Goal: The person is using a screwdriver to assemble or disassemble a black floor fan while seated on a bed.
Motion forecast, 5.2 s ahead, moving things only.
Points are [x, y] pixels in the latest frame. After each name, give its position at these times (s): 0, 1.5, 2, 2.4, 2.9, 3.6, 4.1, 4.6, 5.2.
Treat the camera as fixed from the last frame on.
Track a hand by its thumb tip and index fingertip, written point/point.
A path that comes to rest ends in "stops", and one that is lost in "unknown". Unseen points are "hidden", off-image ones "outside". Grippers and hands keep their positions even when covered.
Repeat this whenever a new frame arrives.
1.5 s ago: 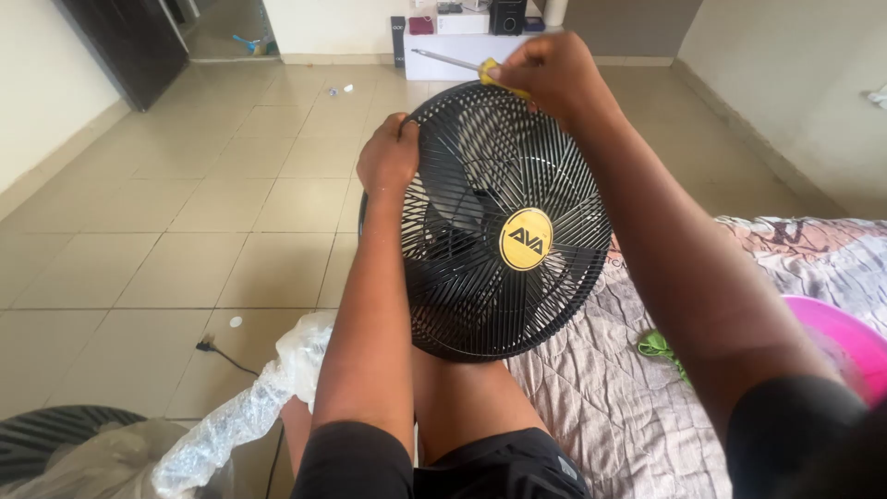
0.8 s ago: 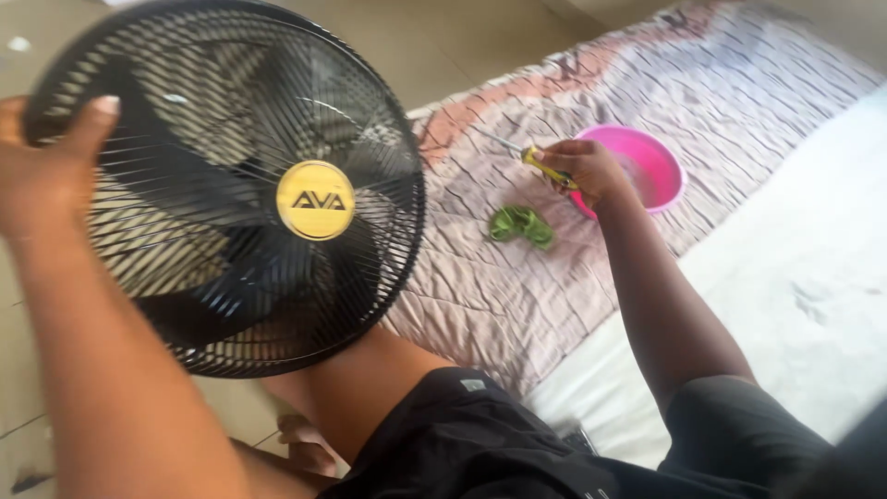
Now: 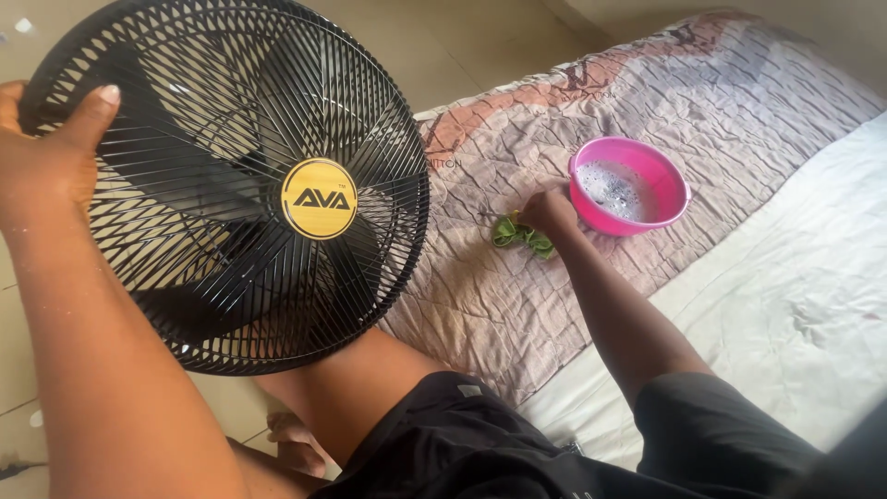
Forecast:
black AVA floor fan: [238, 186] [238, 189] [237, 187] [240, 185] [237, 187] [249, 185] [275, 184] [291, 188] [296, 183]
yellow and green screwdriver: hidden hidden hidden hidden [522, 204] [517, 235] [500, 229] [466, 201] [461, 205]
left hand: [115, 102]/[50, 81] [111, 104]/[34, 94] [109, 97]/[41, 101] [112, 96]/[41, 100] [100, 103]/[31, 94] [104, 106]/[15, 89] [133, 96]/[57, 102] [142, 100]/[44, 97] [121, 131]/[46, 115]
right hand: [519, 219]/[525, 220] [519, 222]/[512, 218] [500, 231]/[500, 216] [502, 217]/[498, 204] [507, 208]/[519, 192] [514, 198]/[504, 205] [489, 214]/[486, 209] [464, 169]/[448, 180] [451, 176]/[440, 182]

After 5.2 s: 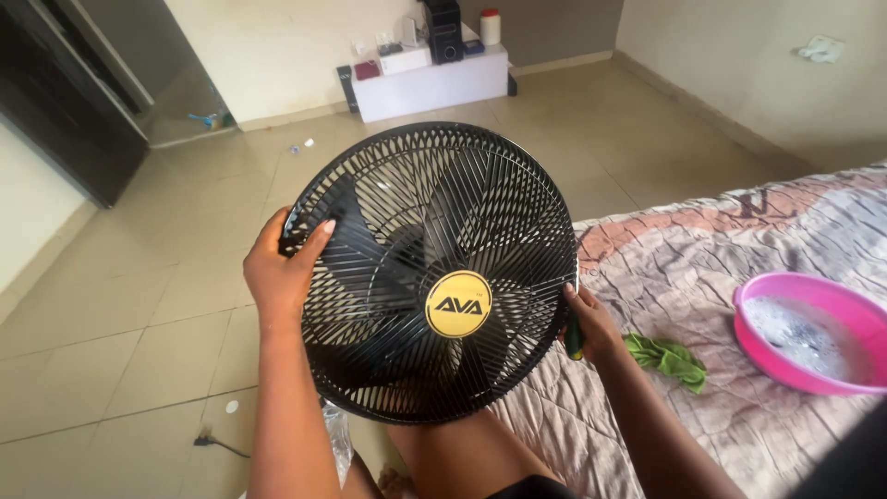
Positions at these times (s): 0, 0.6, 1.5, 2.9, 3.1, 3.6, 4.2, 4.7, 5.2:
black AVA floor fan: [430, 272] [317, 246] [78, 298] [68, 333] [77, 327] [83, 324] [55, 327] [73, 326] [74, 342]
yellow and green screwdriver: [574, 316] [498, 222] [235, 162] [230, 189] [233, 187] [229, 185] [332, 212] [279, 200] [225, 211]
left hand: [333, 225]/[300, 211] [140, 299]/[97, 285] outside outside outside outside outside [124, 243]/[10, 197] [128, 254]/[18, 205]
right hand: [567, 287]/[557, 290] [476, 216]/[475, 215] [203, 182]/[209, 171] [197, 226]/[198, 189] [203, 220]/[203, 187] [197, 212]/[194, 180] [307, 190]/[308, 195] [286, 237]/[262, 177] [227, 223]/[225, 208]

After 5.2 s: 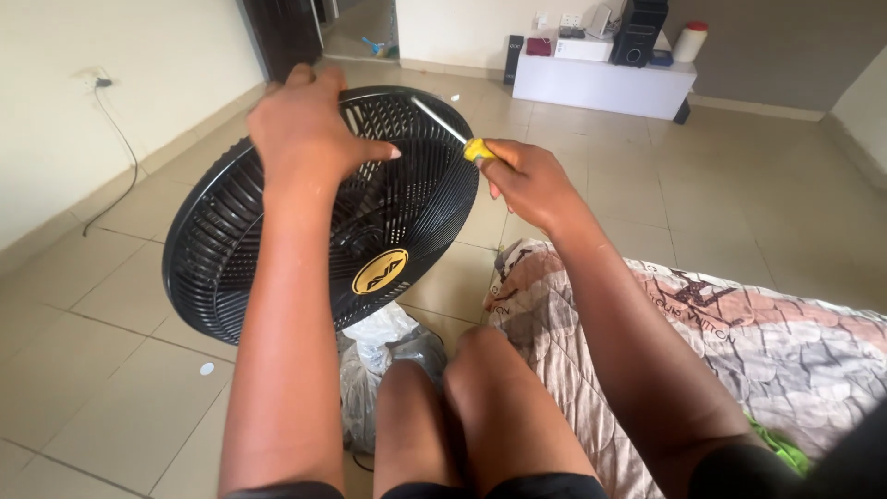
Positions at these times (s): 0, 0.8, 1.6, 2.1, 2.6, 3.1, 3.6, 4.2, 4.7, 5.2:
left hand: [393, 160]/[336, 89] [410, 150]/[405, 85] [415, 150]/[408, 87] stops
right hand: [478, 162]/[472, 147] [477, 176]/[477, 135] [480, 176]/[482, 136] [479, 176]/[482, 135] [477, 176]/[480, 134] [483, 171]/[487, 133] [478, 175]/[481, 136] [471, 165]/[473, 131] [477, 157]/[487, 181] [468, 179]/[474, 147]

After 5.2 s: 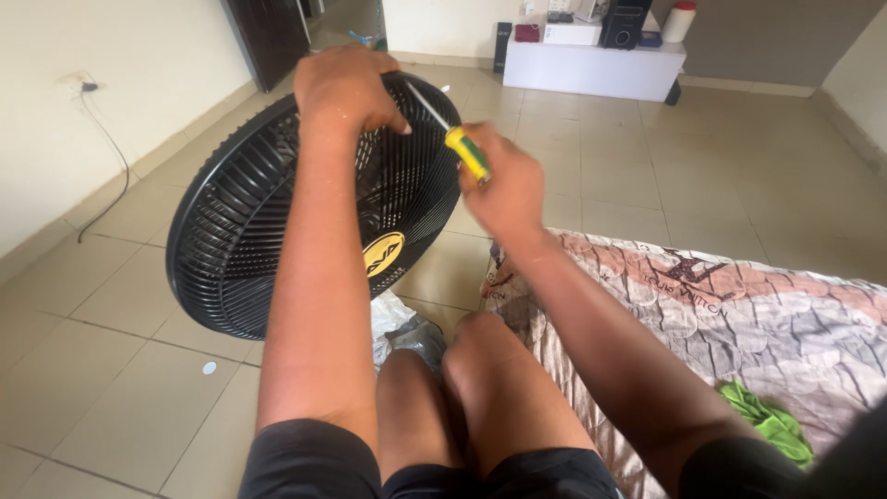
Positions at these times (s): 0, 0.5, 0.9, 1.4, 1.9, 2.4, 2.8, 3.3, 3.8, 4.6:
black AVA floor fan: [319, 205] [312, 202] [309, 200] [308, 205] [307, 208] [315, 202] [315, 202] [315, 202] [329, 188] [330, 191]
yellow and green screwdriver: [456, 137] [448, 139] [444, 141] [439, 138] [443, 137] [442, 141] [436, 137] [476, 135] [458, 121] [446, 126]
left hand: [406, 134]/[392, 67] [396, 131]/[384, 68] [383, 134]/[374, 68] [389, 131]/[374, 70] [390, 134]/[374, 71] [419, 142]/[421, 136] [401, 159]/[386, 139] [401, 123]/[321, 39] [377, 139]/[299, 53] [366, 136]/[290, 54]
right hand: [457, 164]/[461, 131] [465, 141]/[432, 156] [467, 139]/[433, 154] [444, 143]/[439, 154] [454, 146]/[455, 145] [455, 127]/[446, 138] [434, 141]/[427, 136] [485, 151]/[481, 126] [468, 147]/[462, 114] [450, 149]/[451, 120]

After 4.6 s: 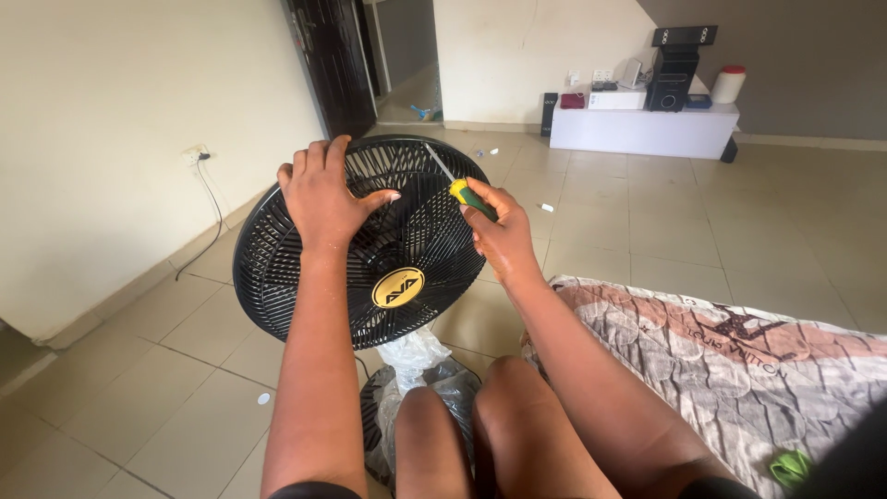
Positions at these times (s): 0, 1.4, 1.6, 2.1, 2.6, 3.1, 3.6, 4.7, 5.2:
right hand: [463, 208]/[465, 184] [460, 192]/[470, 169] [463, 190]/[462, 180] [460, 182]/[452, 207] [453, 195]/[453, 214] [454, 207]/[460, 195] [458, 199]/[448, 204] [452, 207]/[452, 227] [470, 203]/[465, 202]

